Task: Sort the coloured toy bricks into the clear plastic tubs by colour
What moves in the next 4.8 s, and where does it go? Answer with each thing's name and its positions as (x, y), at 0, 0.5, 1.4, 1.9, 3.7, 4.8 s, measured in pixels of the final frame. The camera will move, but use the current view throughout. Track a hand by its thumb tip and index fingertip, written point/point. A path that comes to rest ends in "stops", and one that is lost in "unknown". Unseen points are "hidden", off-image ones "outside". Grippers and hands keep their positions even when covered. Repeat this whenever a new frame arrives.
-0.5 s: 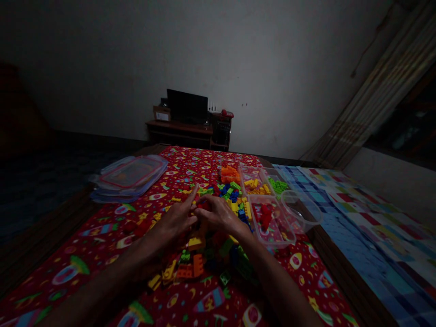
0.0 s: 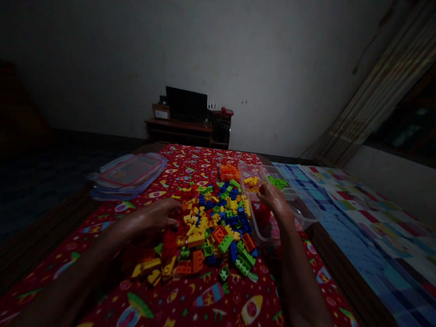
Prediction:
red toy brick: (181, 223) (184, 210) hidden hidden hidden hidden
large red toy brick: (170, 243) (170, 243) (177, 230) (200, 202) hidden hidden
left hand: (177, 223)/(181, 215) (183, 206)/(180, 202) (181, 230)/(189, 220) (202, 205)/(199, 196) (148, 254)/(150, 221) (188, 181)/(191, 173)
right hand: (261, 193)/(260, 192) (212, 205)/(208, 195) (264, 197)/(265, 201) (207, 211)/(204, 193) (226, 204)/(223, 199) (222, 204)/(219, 201)

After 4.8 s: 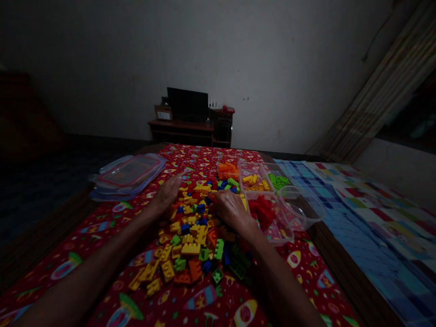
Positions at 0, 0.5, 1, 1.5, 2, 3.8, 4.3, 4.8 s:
small red toy brick: hidden hidden hidden hidden hidden hidden (190, 189) (235, 184)
left hand: (181, 181)/(186, 173) (187, 193)/(194, 190) (183, 193)/(190, 195) (183, 196)/(190, 195) (183, 196)/(190, 196) (185, 197)/(191, 194) (189, 194)/(190, 193) (176, 184)/(180, 184)
right hand: (217, 204)/(214, 201) (219, 201)/(216, 195) (233, 167)/(231, 166) (208, 180)/(207, 182) unknown

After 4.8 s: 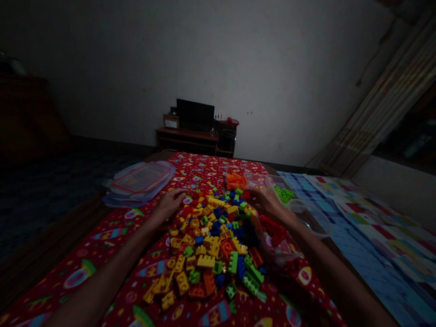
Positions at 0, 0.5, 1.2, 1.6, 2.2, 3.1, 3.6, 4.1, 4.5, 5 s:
left hand: (190, 193)/(191, 193) (203, 203)/(202, 199) (205, 206)/(204, 201) (222, 218)/(225, 200) (218, 220)/(228, 204) (208, 208)/(209, 200) (211, 209)/(211, 209) (202, 210)/(203, 208) (205, 209)/(207, 207) (222, 226)/(226, 216)
right hand: (248, 202)/(243, 200) (262, 210)/(255, 205) (229, 216)/(223, 212) (223, 216)/(217, 207) (247, 205)/(245, 203) (218, 233)/(214, 219) (231, 207)/(225, 198) (243, 193)/(240, 194) (251, 196)/(246, 191) (251, 215)/(248, 219)

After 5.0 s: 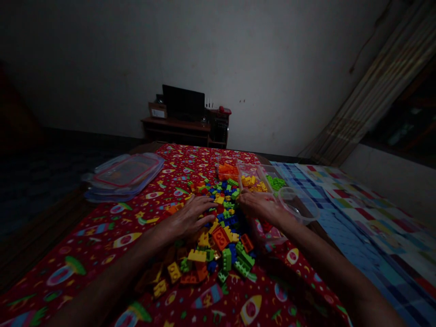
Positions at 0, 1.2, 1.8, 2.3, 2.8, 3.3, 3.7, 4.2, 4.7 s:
long blue toy brick: hidden hidden (237, 193) (259, 180) (294, 199) hidden hidden hidden hidden
long blue toy brick: hidden hidden hidden hidden (224, 212) (218, 209) (244, 195) hidden hidden
left hand: (213, 216)/(218, 206) (199, 200)/(201, 199) (225, 231)/(224, 223) (226, 229)/(224, 225) (218, 218)/(220, 212) (217, 213)/(220, 207) (208, 208)/(217, 205) (235, 275)/(243, 262) (215, 227)/(221, 214)
right hand: (242, 205)/(239, 208) (244, 214)/(239, 215) (233, 196)/(230, 191) (263, 174)/(261, 175) (301, 191)/(299, 193) (224, 210)/(221, 208) (245, 200)/(242, 190) (301, 193)/(296, 189) (227, 222)/(220, 211)

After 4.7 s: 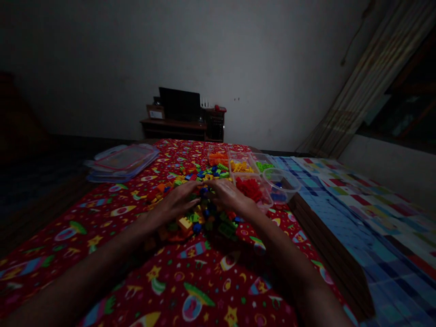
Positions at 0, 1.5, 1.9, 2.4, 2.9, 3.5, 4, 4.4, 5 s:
orange toy brick: hidden hidden (198, 189) (204, 177) hidden hidden hidden hidden hidden
green toy brick: hidden hidden hidden hidden hidden hidden hidden (205, 177) (254, 161)
left hand: (200, 199)/(205, 188) (196, 192)/(198, 187) (189, 190)/(197, 189) (191, 180)/(196, 176) (178, 179)/(184, 179) (187, 195)/(194, 191) (183, 187)/(186, 183) (185, 187)/(188, 184) (185, 189)/(190, 184)
right hand: (210, 193)/(204, 185) (213, 196)/(205, 189) (213, 197)/(204, 191) (211, 181)/(211, 184) (217, 148)/(220, 155) (206, 190)/(197, 184) (188, 206)/(182, 195) (203, 184)/(203, 182) (254, 160)/(255, 160)

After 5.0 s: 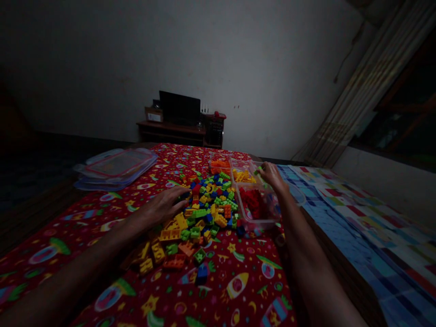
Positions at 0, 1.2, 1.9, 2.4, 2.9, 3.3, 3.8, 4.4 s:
small yellow toy brick: hidden hidden hidden (211, 195) (236, 175) hidden hidden hidden
left hand: (187, 201)/(192, 194) (196, 209)/(196, 207) (178, 190)/(183, 187) (156, 200)/(157, 198) (168, 200)/(177, 197) (172, 203)/(180, 196) (186, 204)/(193, 195) (183, 195)/(186, 194)
right hand: (259, 170)/(258, 170) (216, 193)/(211, 187) (215, 193)/(211, 188) (214, 194)/(211, 191) (236, 177)/(237, 178) (249, 175)/(248, 168) (221, 195)/(214, 194) (198, 216)/(192, 208)

